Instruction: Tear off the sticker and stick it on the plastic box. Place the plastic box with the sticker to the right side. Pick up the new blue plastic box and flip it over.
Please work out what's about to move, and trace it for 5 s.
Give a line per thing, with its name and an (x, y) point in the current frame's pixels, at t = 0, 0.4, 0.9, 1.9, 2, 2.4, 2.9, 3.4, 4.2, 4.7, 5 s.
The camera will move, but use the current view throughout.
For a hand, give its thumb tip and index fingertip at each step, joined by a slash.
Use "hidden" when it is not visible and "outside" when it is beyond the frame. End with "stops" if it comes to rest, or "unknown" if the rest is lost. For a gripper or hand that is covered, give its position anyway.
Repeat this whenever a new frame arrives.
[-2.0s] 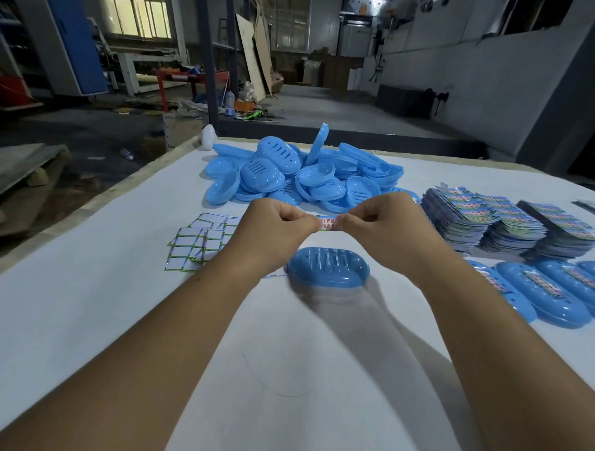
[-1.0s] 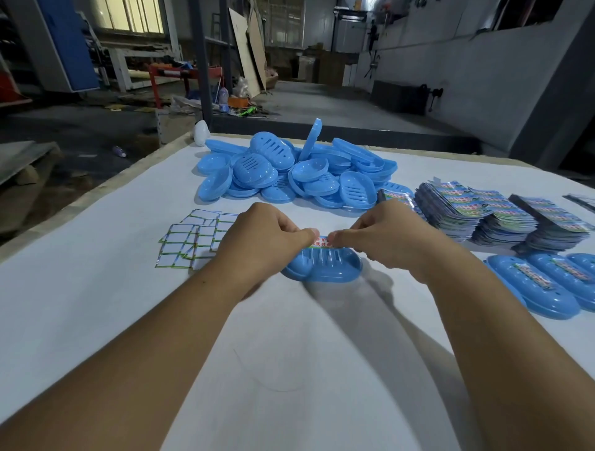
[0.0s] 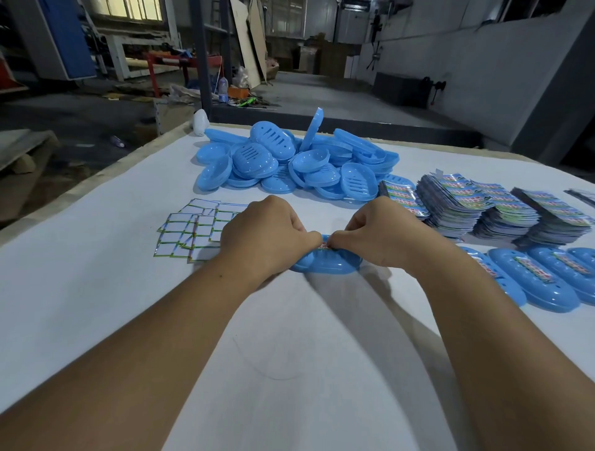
blue plastic soap box: (326, 259) (326, 258) (310, 251) (423, 301) (435, 306) hidden hidden hidden hidden hidden hidden
blue plastic soap box: (359, 181) (359, 181) (359, 181) (359, 181) (359, 181) (359, 181) (359, 181) (356, 177) (320, 227) (316, 244) (316, 243)
left hand: (316, 234)/(298, 243) (319, 231)/(291, 237) (292, 192)/(270, 223) (299, 202)/(288, 220) (299, 201)/(290, 218) (280, 200)/(264, 228) (265, 205)/(247, 199) (283, 203)/(271, 201) (319, 254)/(313, 198) (309, 223)/(295, 196) (261, 220)/(235, 205)
right hand: (328, 237)/(351, 250) (323, 238)/(364, 251) (300, 272)/(306, 213) (401, 253)/(417, 237) (405, 255)/(417, 235) (388, 243)/(393, 228) (337, 223)/(343, 208) (336, 212)/(343, 220) (321, 224)/(323, 201) (327, 265)/(324, 227) (318, 247)/(323, 207)

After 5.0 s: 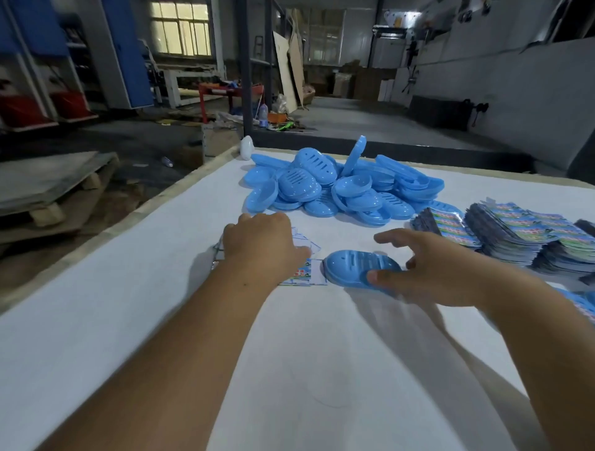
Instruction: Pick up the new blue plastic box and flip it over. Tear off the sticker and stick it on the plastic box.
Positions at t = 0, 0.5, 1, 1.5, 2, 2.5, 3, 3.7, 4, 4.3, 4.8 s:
sticker backing sheet: (300, 265) (303, 241) (351, 219) (365, 218) (366, 219) (370, 219) (355, 226) (290, 256) hidden hidden hidden
small colorful sticker: hidden hidden (351, 227) (365, 225) (365, 228) (364, 228) (368, 233) (376, 238) (371, 238) (375, 241) (368, 235)
small colorful sticker: hidden (301, 263) (350, 247) (366, 246) (360, 249) (366, 250) (353, 251) (288, 271) hidden hidden hidden
left hand: (307, 243)/(282, 228) (289, 217)/(297, 202) (341, 201)/(330, 185) (346, 216)/(342, 197) (361, 220)/(354, 203) (358, 218)/(344, 203) (333, 219)/(328, 207) (271, 232)/(259, 226) (348, 225)/(340, 237) (376, 233)/(378, 241) (371, 230)/(375, 234)
right hand: (365, 273)/(368, 233) (364, 254)/(366, 232) (368, 227)/(373, 209) (378, 222)/(388, 205) (359, 220)/(363, 229) (359, 221)/(363, 242) (371, 230)/(374, 245) (387, 231)/(387, 247) (378, 232)/(385, 247) (376, 235)/(384, 247) (366, 230)/(374, 241)

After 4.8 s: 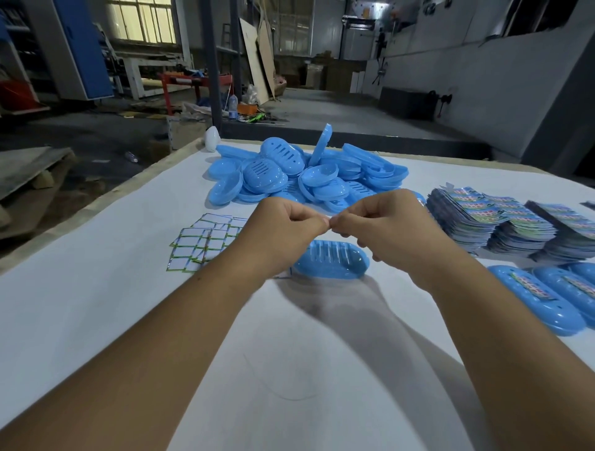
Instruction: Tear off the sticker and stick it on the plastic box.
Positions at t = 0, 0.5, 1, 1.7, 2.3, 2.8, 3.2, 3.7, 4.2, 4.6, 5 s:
blue plastic soap box: (331, 259) (331, 259) (331, 259) (336, 263) (337, 264) (338, 265) (337, 265) (335, 263) (326, 255) (356, 229) (395, 265)
small colorful sticker: (330, 223) (329, 223) (329, 236) (329, 245) (331, 247) (332, 249) (332, 249) (329, 251) (326, 249) (365, 232) hidden
left hand: (333, 218)/(337, 222) (316, 211)/(311, 226) (328, 223)/(318, 234) (321, 231)/(303, 242) (322, 232)/(305, 241) (326, 233)/(307, 240) (325, 234)/(307, 241) (325, 234)/(301, 224) (311, 215)/(300, 216) (314, 220)/(305, 221) (315, 225)/(305, 230)
right hand: (327, 218)/(336, 229) (337, 213)/(345, 231) (331, 225)/(355, 244) (332, 241)/(354, 254) (333, 243)/(354, 254) (334, 245)/(351, 253) (335, 244)/(355, 255) (328, 243)/(358, 258) (308, 280)/(312, 223) (333, 235)/(353, 204) (382, 269)/(407, 265)

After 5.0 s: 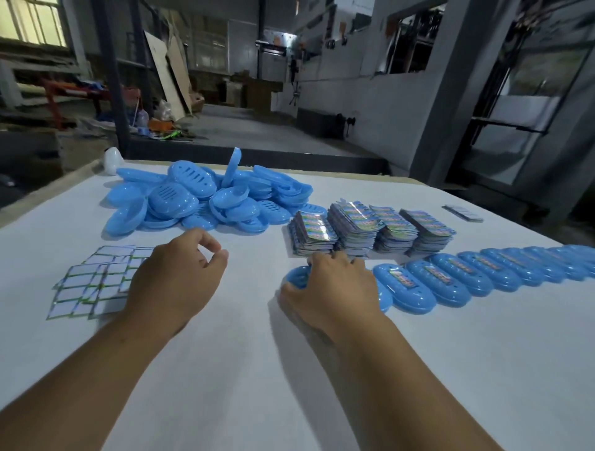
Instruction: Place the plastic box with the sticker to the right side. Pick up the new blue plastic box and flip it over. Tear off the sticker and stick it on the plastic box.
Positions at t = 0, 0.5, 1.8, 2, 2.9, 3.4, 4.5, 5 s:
blue plastic soap box: (298, 277) (322, 273) hidden hidden hidden hidden hidden hidden
sticker backing sheet: hidden hidden hidden hidden hidden hidden (167, 263) (217, 226)
blue plastic soap box: (251, 225) (251, 225) (243, 225) (239, 233) (235, 271) (237, 270) (240, 281) (240, 281)
small colorful sticker: hidden hidden hidden hidden hidden hidden (162, 287) (221, 250)
left hand: (223, 248)/(213, 254) (228, 245)/(218, 253) (223, 248)/(213, 261) (220, 246)/(213, 253) (239, 281)/(233, 244) (238, 294)/(242, 244) (160, 247)/(155, 234) (199, 218)/(201, 236)
right hand: (289, 282)/(311, 275) (312, 274)/(328, 255) (255, 235)/(256, 235) (252, 223)/(252, 223) (226, 278)/(236, 250) (230, 283)/(249, 254) (229, 251)/(244, 242) (233, 239)/(242, 220)

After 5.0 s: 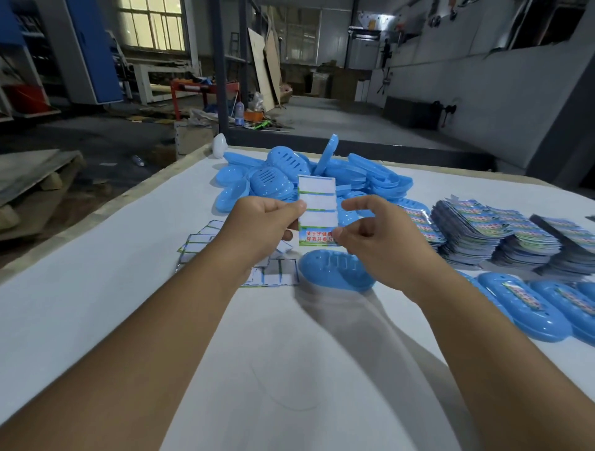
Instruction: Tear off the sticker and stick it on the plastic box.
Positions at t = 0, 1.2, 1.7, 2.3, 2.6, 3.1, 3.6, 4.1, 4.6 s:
sticker backing sheet: (318, 211) (328, 208) (338, 213) (310, 219) (289, 228) (259, 249) hidden hidden hidden
small colorful sticker: (319, 236) (329, 236) (341, 237) (343, 230) (349, 228) (346, 230) (333, 233) (336, 226) (336, 226)
left hand: (302, 202)/(301, 220) (323, 221)/(327, 236) (314, 231)/(313, 244) (289, 227)/(273, 243) (271, 227)/(250, 236) (238, 226)/(219, 230) (323, 219)/(315, 234) (335, 222)/(334, 229) (324, 214)/(320, 225)
right hand: (332, 227)/(342, 208) (329, 226)/(343, 246) (343, 229)/(356, 243) (360, 221)/(369, 243) (364, 219)/(374, 241) (361, 219)/(367, 241) (348, 225)/(356, 242) (345, 220)/(354, 238) (351, 218)/(362, 238)

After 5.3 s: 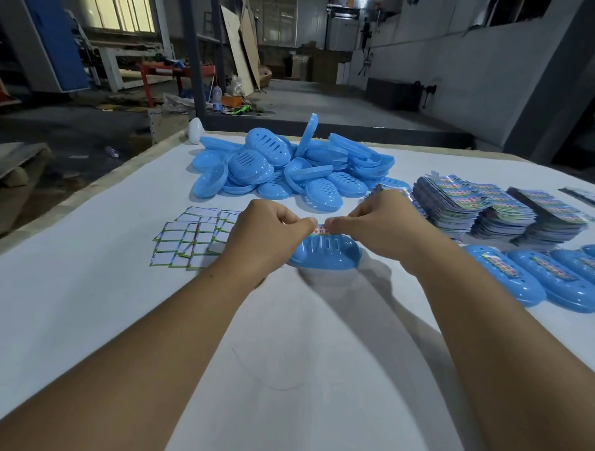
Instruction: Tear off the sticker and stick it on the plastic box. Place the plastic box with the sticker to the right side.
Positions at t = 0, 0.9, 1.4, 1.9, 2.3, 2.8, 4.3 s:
left hand: (316, 218)/(301, 233) (313, 230)/(299, 241) (315, 231)/(300, 238) (321, 227)/(298, 234) (321, 226)/(295, 225) (290, 197)/(280, 212) (296, 213)/(283, 229)
right hand: (324, 221)/(360, 237) (328, 233)/(357, 244) (327, 234)/(356, 248) (321, 233)/(355, 241) (319, 234)/(359, 238) (306, 252)/(317, 208) (382, 245)/(399, 235)

